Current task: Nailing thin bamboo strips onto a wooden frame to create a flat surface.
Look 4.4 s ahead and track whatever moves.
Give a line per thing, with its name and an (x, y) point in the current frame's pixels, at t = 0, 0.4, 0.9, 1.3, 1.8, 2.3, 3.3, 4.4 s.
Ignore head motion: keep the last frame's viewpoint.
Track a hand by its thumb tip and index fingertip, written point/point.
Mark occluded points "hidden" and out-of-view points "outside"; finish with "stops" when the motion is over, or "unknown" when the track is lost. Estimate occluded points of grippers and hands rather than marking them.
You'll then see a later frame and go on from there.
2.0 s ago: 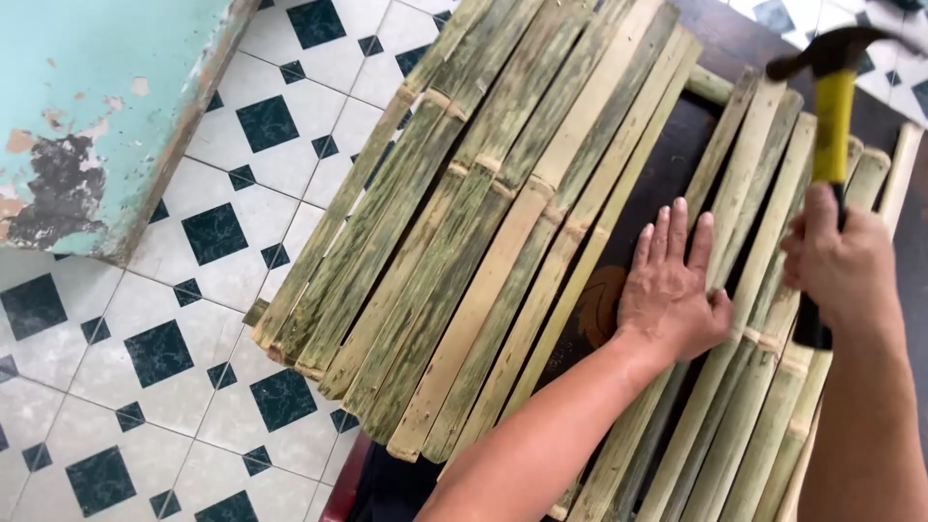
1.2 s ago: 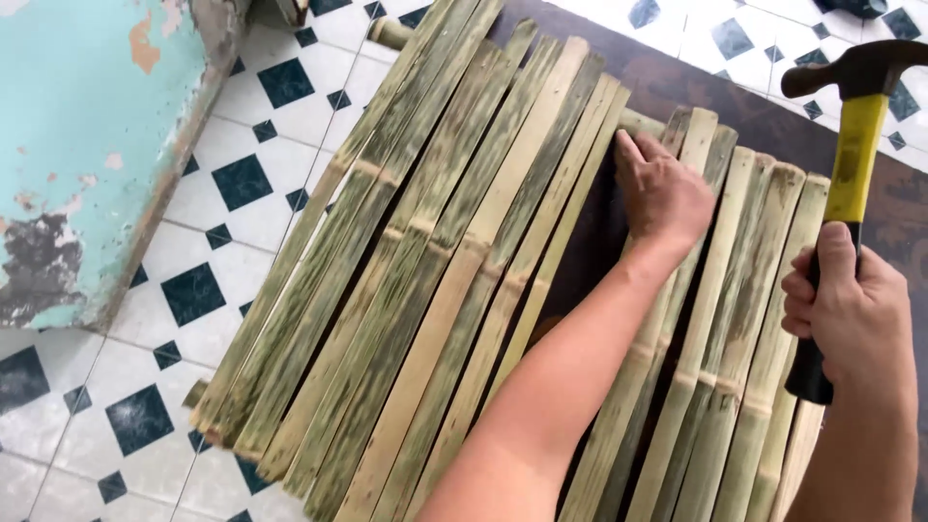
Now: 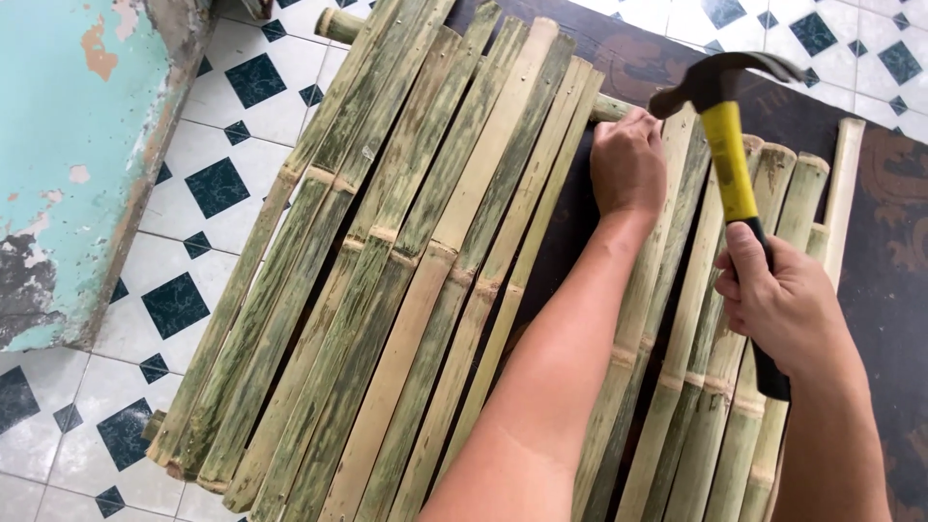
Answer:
claw hammer with yellow and black handle: (732, 174) (732, 169) (744, 160) (755, 155) (780, 149) (718, 170) (757, 155) (753, 160)
right hand: (731, 226)/(722, 273) (730, 229)/(715, 264) (740, 221)/(728, 260) (749, 217)/(732, 257) (749, 226)/(735, 254) (710, 228)/(704, 266) (739, 220)/(723, 262) (739, 227)/(726, 262)

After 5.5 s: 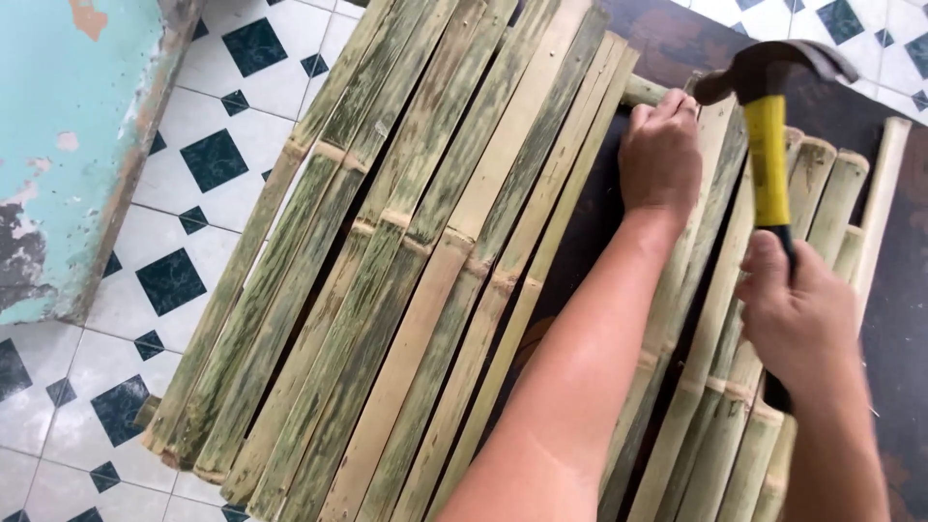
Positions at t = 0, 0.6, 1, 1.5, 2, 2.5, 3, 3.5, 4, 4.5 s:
claw hammer with yellow and black handle: (768, 171) (802, 170) (791, 168) (771, 169) (796, 161) (834, 164) (846, 169) (834, 162) (777, 169) (768, 173)
right hand: (757, 238)/(741, 270) (772, 246)/(754, 279) (762, 239)/(747, 273) (760, 237)/(743, 270) (782, 236)/(763, 273) (810, 233)/(787, 272) (803, 242)/(785, 273) (786, 236)/(769, 263) (754, 241)/(740, 267) (751, 242)/(737, 272)

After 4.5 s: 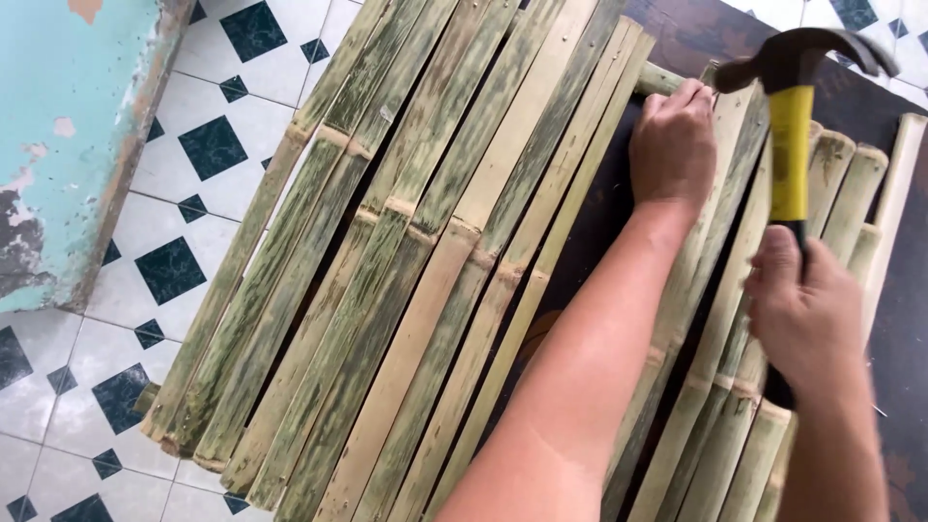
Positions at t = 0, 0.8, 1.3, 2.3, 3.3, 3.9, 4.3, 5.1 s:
claw hammer with yellow and black handle: (789, 164) (784, 169) (783, 167) (864, 161) (820, 162) (834, 155) (811, 160) (803, 159)
left hand: (708, 101)/(713, 104) (708, 101)/(712, 99) (741, 118)/(707, 103) (718, 121)/(705, 92) stops
right hand: (768, 234)/(752, 266) (768, 233)/(754, 269) (772, 238)/(757, 268) (840, 235)/(808, 268) (789, 237)/(768, 261) (810, 231)/(787, 264) (797, 235)/(779, 266) (786, 229)/(768, 265)

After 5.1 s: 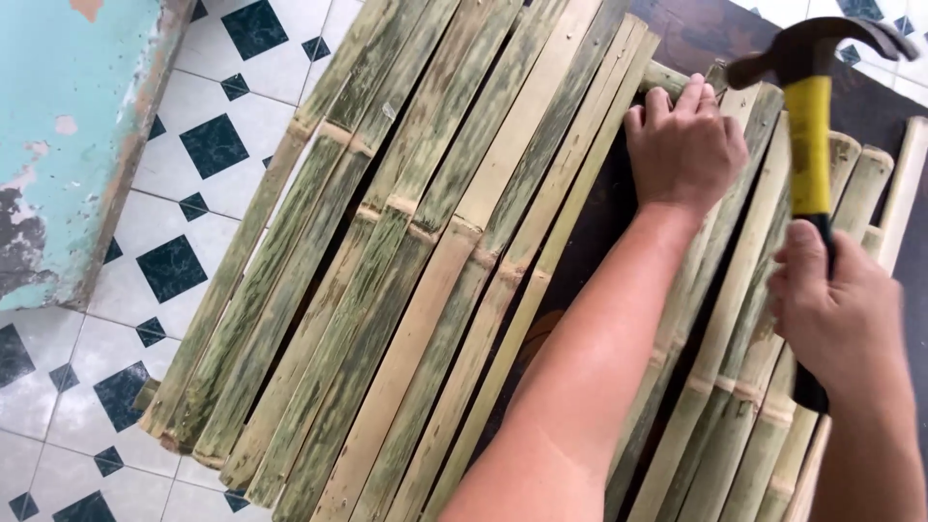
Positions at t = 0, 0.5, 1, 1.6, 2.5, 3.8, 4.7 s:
claw hammer with yellow and black handle: (809, 160) (829, 156) (861, 162) (792, 167) (804, 162) (795, 161) (822, 158)
right hand: (792, 230)/(773, 266) (816, 231)/(792, 258) (843, 237)/(817, 265) (777, 229)/(764, 267) (787, 236)/(766, 265) (778, 231)/(767, 263) (807, 232)/(793, 263)

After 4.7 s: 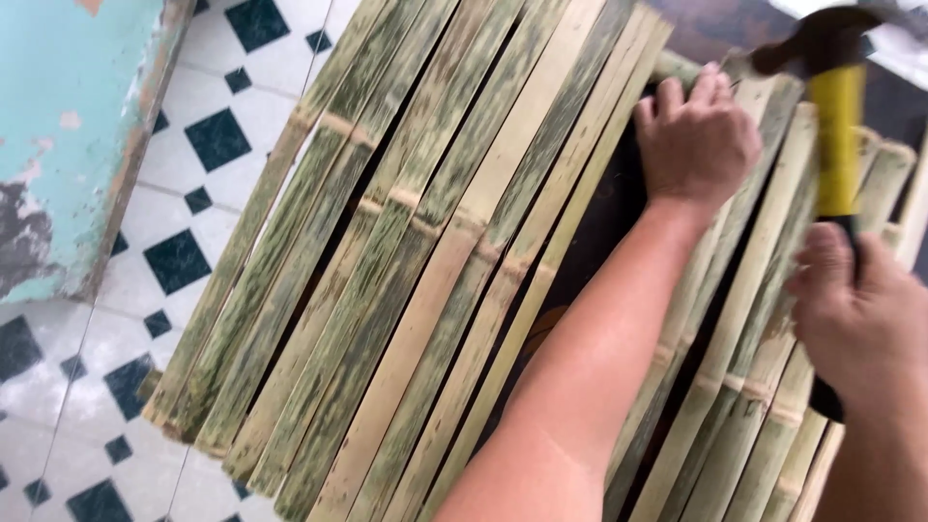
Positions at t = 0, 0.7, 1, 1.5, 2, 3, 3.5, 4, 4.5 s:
claw hammer with yellow and black handle: (837, 152) (818, 153) (868, 148) (834, 150) (805, 156) (839, 175) (924, 422) outside outside
left hand: (733, 107)/(725, 83) (726, 104)/(713, 85) (723, 107)/(708, 81) (726, 113)/(715, 82) (728, 109)/(715, 99) (736, 112)/(726, 83) (719, 170)/(721, 115) outside outside
right hand: (821, 229)/(804, 261) (792, 229)/(774, 257) (834, 231)/(815, 253) (798, 226)/(785, 251) (786, 226)/(774, 258) (818, 254)/(795, 290) (884, 488)/(829, 516) unknown

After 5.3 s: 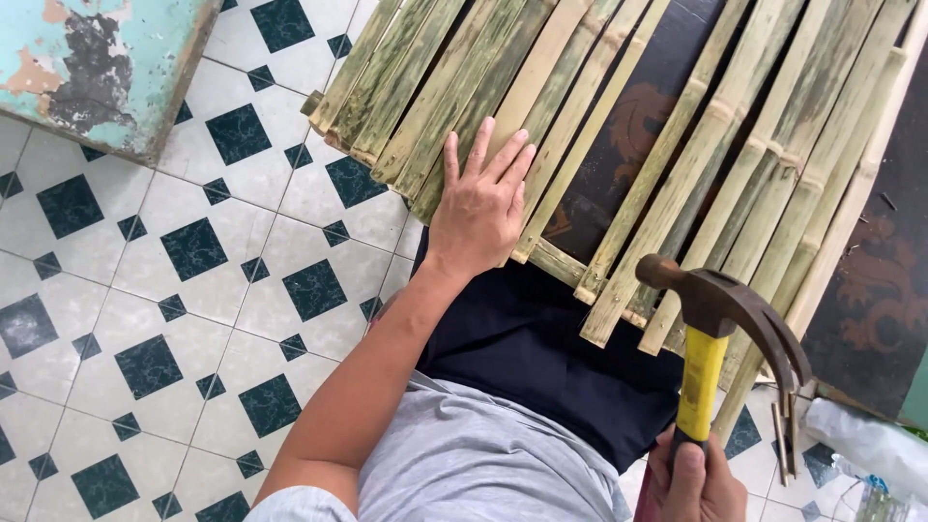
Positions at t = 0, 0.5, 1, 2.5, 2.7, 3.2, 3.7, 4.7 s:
claw hammer with yellow and black handle: (700, 384) (728, 383) (682, 370) hidden (867, 156) outside outside outside
left hand: (523, 187)/(533, 145) (522, 193)/(538, 150) (528, 187)/(541, 146) (823, 6)/outside (823, 14)/outside (806, 13)/outside outside outside
right hand: (686, 435)/(655, 441) (707, 440)/(677, 440) (676, 427)/(656, 435) unknown

